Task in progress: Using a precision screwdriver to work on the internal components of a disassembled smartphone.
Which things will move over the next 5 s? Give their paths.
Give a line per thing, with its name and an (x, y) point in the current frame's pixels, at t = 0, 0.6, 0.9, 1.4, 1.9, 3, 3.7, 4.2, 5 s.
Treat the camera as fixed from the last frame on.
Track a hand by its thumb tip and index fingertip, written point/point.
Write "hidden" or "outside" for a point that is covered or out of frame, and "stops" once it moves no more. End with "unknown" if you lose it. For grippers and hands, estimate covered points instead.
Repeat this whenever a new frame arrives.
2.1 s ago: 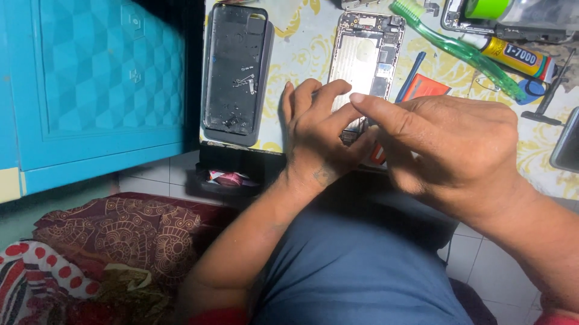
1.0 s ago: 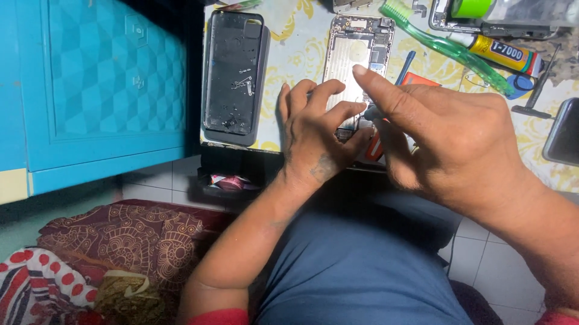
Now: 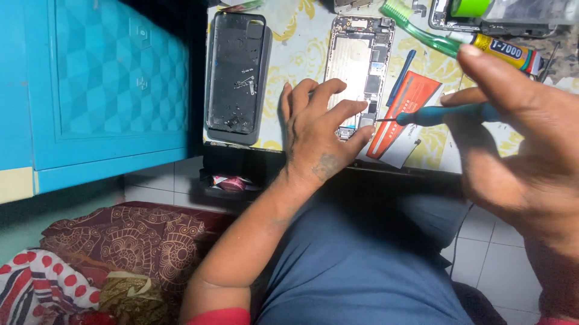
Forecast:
blue precision screwdriver: (439, 116) (444, 115) (451, 110) (449, 109) (445, 120) (466, 180) (465, 181) (459, 185) (453, 187)
left hand: (367, 129)/(361, 109) (365, 128)/(361, 110) (365, 127)/(357, 105) (364, 124)/(356, 106) (365, 123)/(361, 99) (364, 123)/(366, 89) (362, 129)/(367, 95) (363, 125)/(356, 102) (361, 126)/(352, 113)
right hand: (464, 119)/(469, 47) (469, 122)/(478, 52) (472, 111)/(496, 43) (466, 89)/(477, 29) (439, 98)/(436, 50) (418, 120)/(386, 93) (422, 119)/(389, 95) (417, 119)/(386, 98) (417, 125)/(387, 101)

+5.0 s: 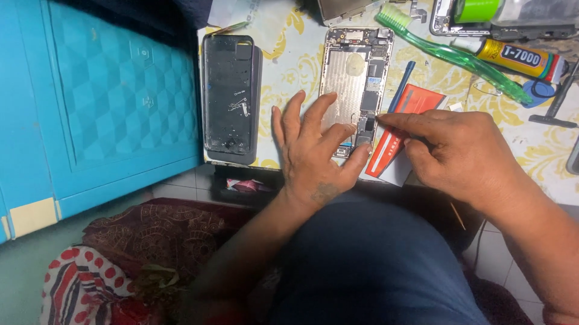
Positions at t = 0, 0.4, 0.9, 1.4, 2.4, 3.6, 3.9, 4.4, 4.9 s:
blue precision screwdriver: (456, 213) (455, 214) (454, 214) (456, 216) (448, 100) (453, 104) (452, 101) (450, 107) (452, 99)
left hand: (362, 145)/(353, 131) (362, 143)/(354, 126) (362, 145)/(354, 131) (362, 149)/(370, 113) stops
right hand: (421, 145)/(390, 119) (423, 148)/(392, 120) (423, 149)/(391, 122) (424, 147)/(391, 120) (472, 79)/(520, 36) (478, 91)/(534, 45) (477, 87)/(531, 44) (473, 96)/(522, 53) (478, 87)/(522, 41)

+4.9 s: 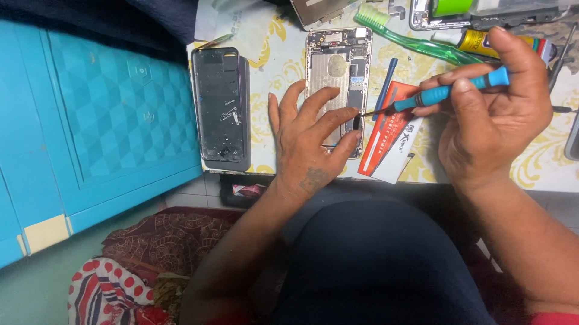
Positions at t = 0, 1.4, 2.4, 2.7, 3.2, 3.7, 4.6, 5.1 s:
blue precision screwdriver: (436, 95) (428, 115) (423, 106) (419, 109) (416, 110) (413, 112) (413, 116) (415, 116)
left hand: (356, 135)/(355, 116) (354, 133)/(353, 115) (363, 141)/(345, 120) (360, 137)/(347, 121) (358, 137)/(346, 124) (350, 137)/(344, 122) (354, 130)/(343, 125) (360, 139)/(341, 117)
right hand: (460, 81)/(497, 34) (434, 91)/(456, 30) (426, 84)/(445, 27) (424, 82)/(442, 27) (416, 86)/(438, 27) (414, 85)/(433, 30) (414, 87)/(431, 33) (417, 87)/(436, 31)

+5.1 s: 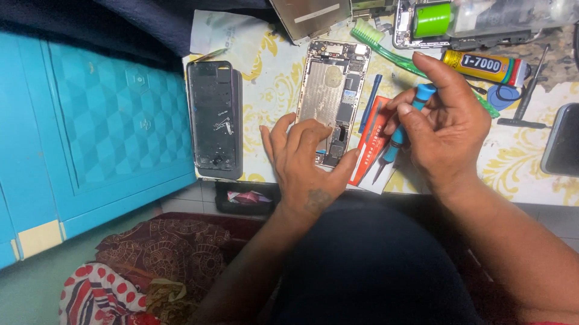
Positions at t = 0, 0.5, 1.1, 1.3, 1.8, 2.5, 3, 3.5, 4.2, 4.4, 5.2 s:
blue precision screwdriver: (400, 135) (400, 132) (402, 133) (402, 133) (402, 135) (415, 135) (337, 127) (276, 122) (273, 125) (289, 123) (383, 89)
left hand: (349, 154)/(330, 133) (348, 160)/(331, 135) (346, 159)/(340, 137) (345, 159)/(340, 136) (345, 160)/(340, 139) (331, 170)/(324, 145) (346, 159)/(332, 133) (360, 163)/(333, 119) (368, 167)/(337, 118) (370, 172)/(343, 122) (297, 149)/(286, 127)
right hand: (402, 106)/(417, 57) (402, 108)/(416, 58) (404, 108)/(421, 60) (405, 110)/(422, 60) (403, 110)/(420, 58) (428, 112)/(457, 53) (353, 131)/(370, 62) (293, 122)/(282, 65) (288, 122)/(273, 68) (307, 117)/(299, 58) (406, 81)/(432, 7)

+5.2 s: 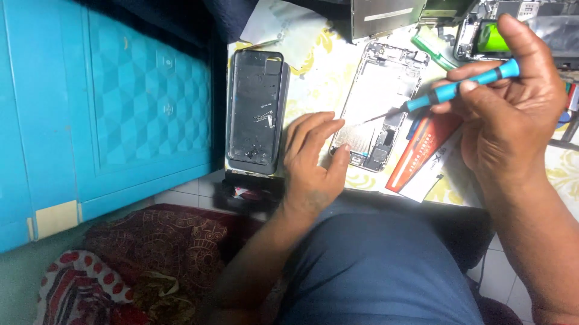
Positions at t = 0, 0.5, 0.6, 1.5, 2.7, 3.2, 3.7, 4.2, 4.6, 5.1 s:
blue precision screwdriver: (440, 95) (431, 89) (432, 88) (430, 89) (441, 89) (442, 91) (435, 95) (439, 92) (447, 97) (424, 99)
left hand: (344, 146)/(340, 122) (362, 128)/(360, 114) (362, 127)/(360, 116) (358, 125)/(356, 121) (351, 124)/(351, 120) (352, 126)/(352, 120) (352, 127)/(352, 124) (347, 128)/(348, 120) (337, 131)/(343, 130) (329, 127)/(337, 123)
right hand: (468, 88)/(506, 18) (453, 81)/(489, 15) (451, 82)/(488, 15) (449, 78)/(486, 11) (458, 75)/(504, 10) (460, 76)/(507, 12) (450, 84)/(500, 18) (461, 87)/(518, 16) (475, 94)/(541, 9) (448, 94)/(517, 16)

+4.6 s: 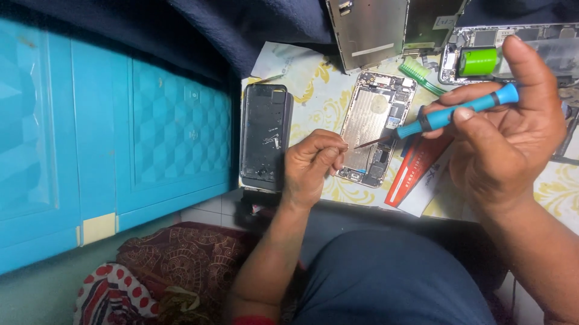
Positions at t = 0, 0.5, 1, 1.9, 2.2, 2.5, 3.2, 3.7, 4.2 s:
blue precision screwdriver: (436, 119) (413, 122) (413, 119) (424, 120) (456, 134) (456, 138) (462, 150) stops
left hand: (337, 150)/(343, 150) (330, 147)/(337, 143) (325, 143)/(333, 142) (336, 152)/(334, 144) (340, 158)/(334, 149) (358, 169)/(356, 161) (363, 168)/(365, 159) (365, 169)/(364, 159) (373, 167)/(369, 162)
right hand: (462, 117)/(512, 43) (435, 116)/(486, 51) (436, 113)/(488, 47) (447, 117)/(505, 51) (485, 133)/(557, 65) (484, 136)/(550, 71) (490, 151)/(565, 93) (488, 154)/(565, 94) (490, 155)/(567, 99)

